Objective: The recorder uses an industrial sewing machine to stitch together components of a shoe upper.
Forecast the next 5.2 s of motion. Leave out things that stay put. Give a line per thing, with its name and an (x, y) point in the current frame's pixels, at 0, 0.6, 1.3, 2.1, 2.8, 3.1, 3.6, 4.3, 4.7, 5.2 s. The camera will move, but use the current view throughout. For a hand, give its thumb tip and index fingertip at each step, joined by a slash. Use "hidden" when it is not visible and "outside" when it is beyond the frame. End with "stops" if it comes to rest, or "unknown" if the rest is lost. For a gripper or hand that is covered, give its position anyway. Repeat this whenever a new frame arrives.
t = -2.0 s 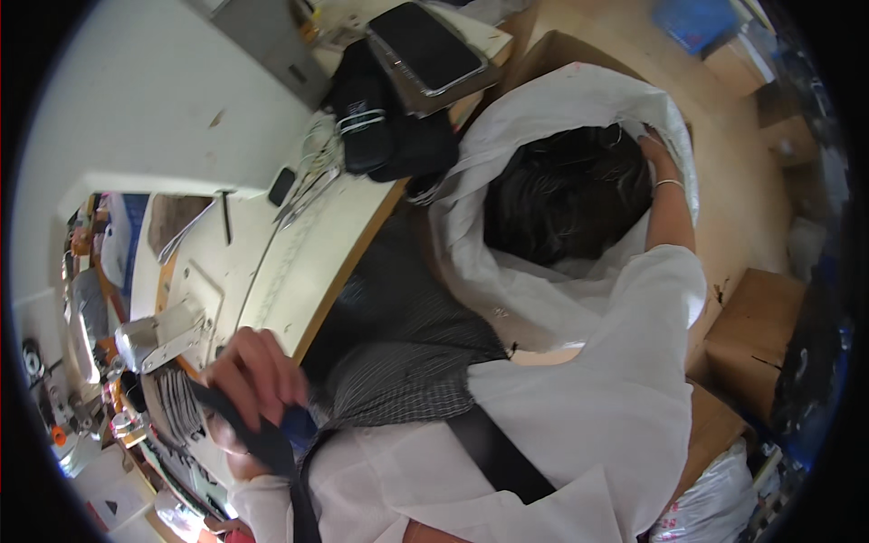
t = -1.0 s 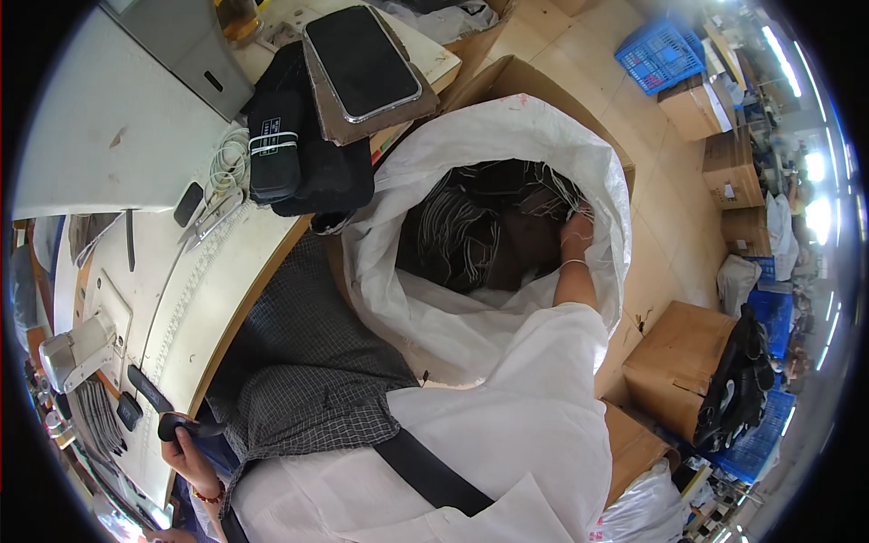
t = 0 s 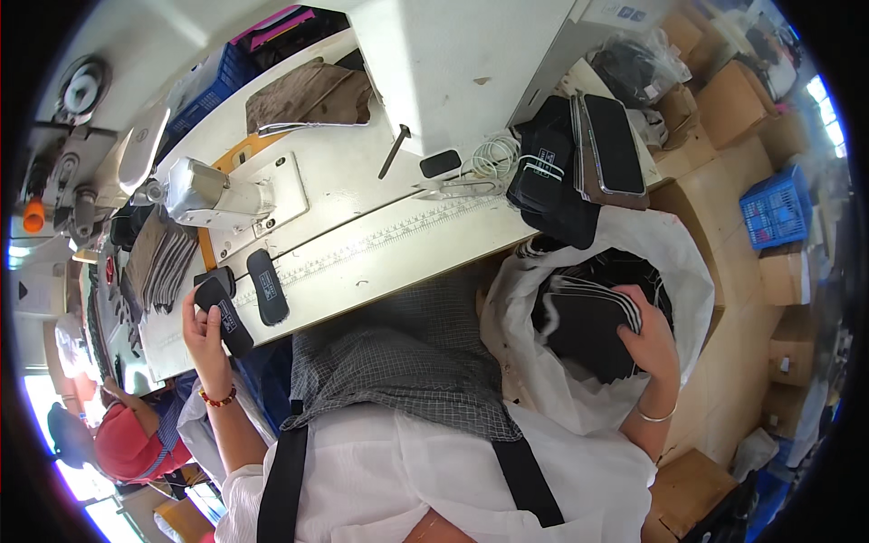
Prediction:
black oval label patch with white print: (225, 316) (252, 308) (227, 298) (191, 269) (202, 267) (211, 266) (224, 265) (210, 265) stops
stack of brown fabric pieces: (588, 326) (419, 223) (322, 247) (207, 289) stops
brown fabric shoe tongue piece: hidden hidden (345, 240) (239, 237) (242, 264) (239, 263) (247, 262) (239, 261) (240, 253) (246, 247)
left hand: (215, 309)/(201, 284) (235, 306)/(237, 297) (215, 299)/(202, 289) (182, 249)/(169, 251) (196, 245)/(189, 225) (201, 239)/(195, 227) (216, 248)/(208, 223) (204, 247)/(194, 218) (203, 238)/(196, 220) (199, 240)/(193, 214)
right hand: (618, 331)/(620, 296) (379, 246)/(383, 228) (365, 275)/(316, 233) (240, 236)/(201, 210) (266, 235)/(220, 229) (268, 237)/(213, 229) (270, 232)/(219, 220) (262, 276)/(213, 229) (257, 268)/(212, 222) (260, 238)/(225, 215)

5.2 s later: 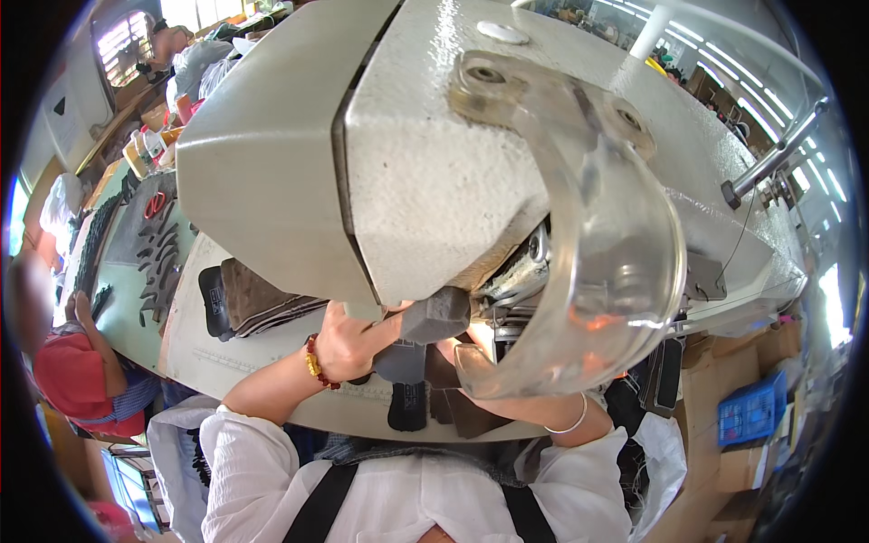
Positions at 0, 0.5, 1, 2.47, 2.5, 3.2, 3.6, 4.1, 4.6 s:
brown fabric shoe tongue piece: (441, 367) (449, 367) (458, 348) hidden hidden hidden hidden hidden hidden
left hand: (385, 329)/(410, 311) (395, 343)/(411, 328) (400, 338)/(416, 327) (387, 336)/(408, 317) (387, 333)/(407, 315) (406, 327)/(413, 315) (409, 335)/(412, 329) (405, 318)/(409, 306) (412, 342)/(415, 333)
right hand: (453, 364)/(436, 330) (467, 368)/(437, 348) (457, 382)/(452, 379) (458, 366)/(439, 350) (457, 363)/(438, 347) (450, 347)/(438, 340) (458, 357)/(445, 345) (452, 350)/(439, 342) (452, 344)/(446, 342)

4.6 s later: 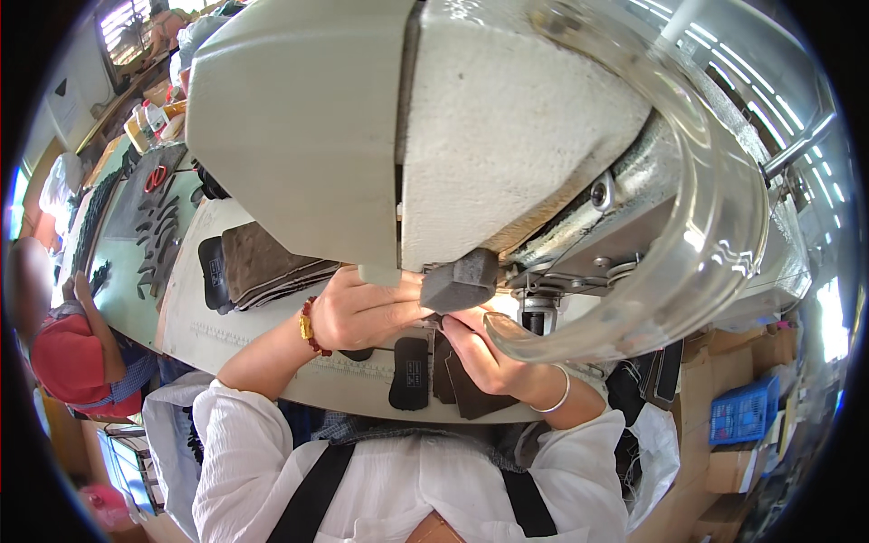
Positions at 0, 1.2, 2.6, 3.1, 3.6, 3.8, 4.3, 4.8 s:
black oval label patch with white print: hidden hidden hidden hidden (257, 306) (265, 340) (263, 350) (217, 323)
brown fabric shoe tongue piece: hidden hidden hidden hidden (334, 319) (338, 358) (343, 369) (298, 273)
left hand: (419, 317)/(423, 308) (405, 315)/(415, 306) (396, 285)/(403, 284) (387, 162)/(398, 145) (282, 337)/(283, 337) (287, 382)/(290, 386) (286, 398)/(285, 400) (243, 314)/(230, 307)
right hand: (460, 321)/(455, 318) (465, 318)/(466, 300) (493, 308)/(478, 291) (463, 355)/(452, 341) (397, 393)/(380, 372) (368, 374)/(360, 361) (374, 383)/(365, 385) unknown

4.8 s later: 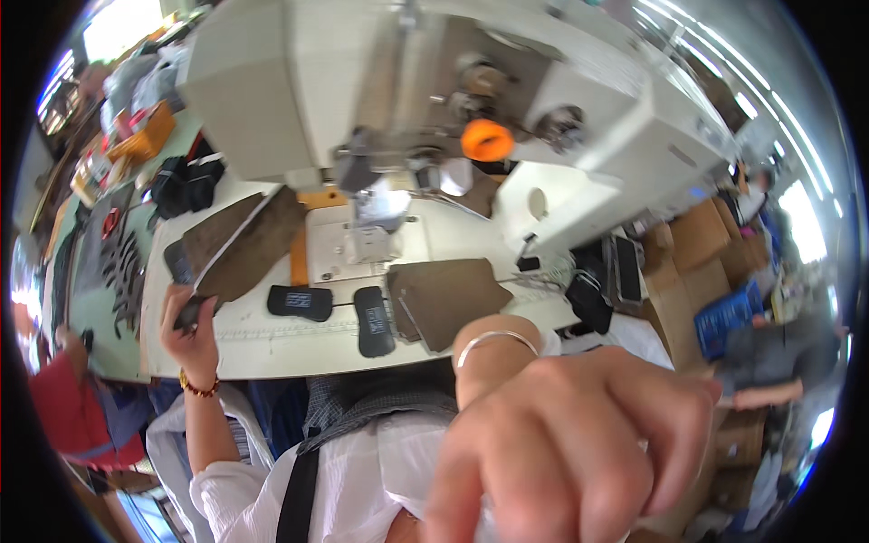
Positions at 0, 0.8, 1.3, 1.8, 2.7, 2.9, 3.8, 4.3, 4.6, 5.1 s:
black oval label patch with white print: (190, 312) (270, 335) (278, 331) (349, 296) (369, 295) (368, 294) (366, 353) (343, 372) (329, 362) (273, 321)
brown fabric shoe tongue piece: (253, 248) (345, 309) (356, 315) (424, 318) (424, 291) (421, 290) (439, 293) (394, 323) (365, 318) (348, 314)
left hand: (211, 300)/(199, 293) (281, 338)/(288, 353) (294, 344)/(295, 337) (370, 305)/(365, 284) (367, 273)/(377, 282) (365, 272)/(376, 282) (354, 332)/(360, 311) (336, 345)/(339, 330) (314, 344)/(307, 330) (284, 327)/(277, 313)
right hand: (722, 452)/(686, 488) (725, 510)/(736, 529) unknown

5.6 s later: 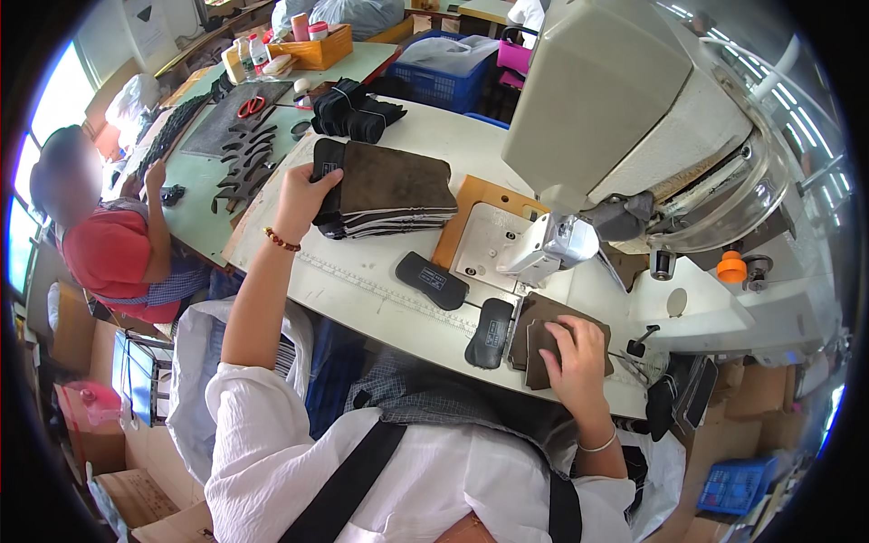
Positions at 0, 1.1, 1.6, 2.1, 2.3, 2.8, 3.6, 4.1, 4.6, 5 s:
black oval label patch with white print: (490, 333) (490, 333) (497, 341) (516, 340) (531, 332) (553, 361) (576, 384) (567, 350) (574, 382) (575, 402)
brown fabric shoe tongue piece: (563, 353) (558, 356) (557, 355) (574, 356) (585, 351) stops
left hand: (336, 173)/(336, 179) (473, 321)/(488, 314) (487, 326)/(496, 304) (497, 311)/(498, 304) (500, 307)/(502, 299) (525, 337)/(517, 334) (543, 361)/(530, 360) (544, 323)/(536, 322) (550, 362)/(547, 357) (554, 382)/(548, 383)
right hand: (543, 353)/(551, 326) (560, 340)/(564, 325) (558, 339)/(563, 322) (543, 334)/(550, 310) (509, 336)/(517, 319) (538, 352)/(539, 349) (562, 370)/(567, 372) (577, 451)/(583, 452) (575, 380)/(586, 394) (583, 384)/(592, 395)

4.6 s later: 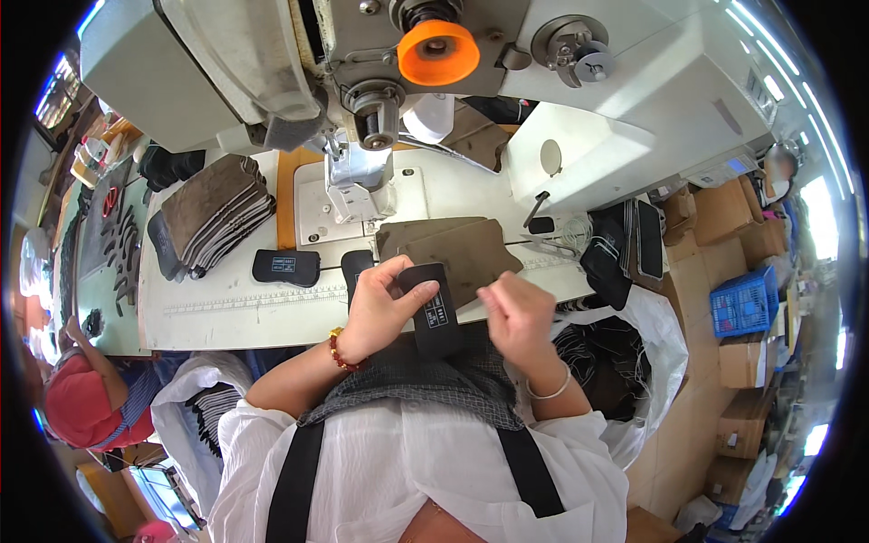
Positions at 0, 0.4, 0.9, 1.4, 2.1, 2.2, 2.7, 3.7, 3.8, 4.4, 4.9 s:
black oval label patch with white print: (432, 310) (445, 330) (442, 334) (438, 330) (430, 326) (430, 326) (394, 301) (386, 301) (393, 303) (371, 289) (328, 264)
brown fabric shoe tongue piece: (458, 262) (458, 262) (458, 262) (458, 262) (458, 262) (458, 262) (458, 262) (458, 262) (458, 262) (458, 262) (440, 272)
left hand: (435, 287)/(430, 283) (451, 307)/(447, 309) (452, 313)/(439, 316) (445, 310)/(434, 314) (435, 305)/(427, 305) (433, 303)/(427, 303) (402, 277)/(415, 290) (356, 302)/(385, 280) (360, 302)/(392, 284) (342, 286)/(370, 269) (316, 262)/(326, 246)
right hand: (471, 294)/(492, 304) (484, 294)/(501, 302) (483, 291)/(487, 291) (467, 297)/(466, 293) (456, 302)/(458, 299) (459, 294)/(463, 294) (425, 295)/(430, 294) (574, 298)/(577, 274) (571, 297)/(575, 270) (561, 321)/(557, 312) (445, 277)/(434, 231)

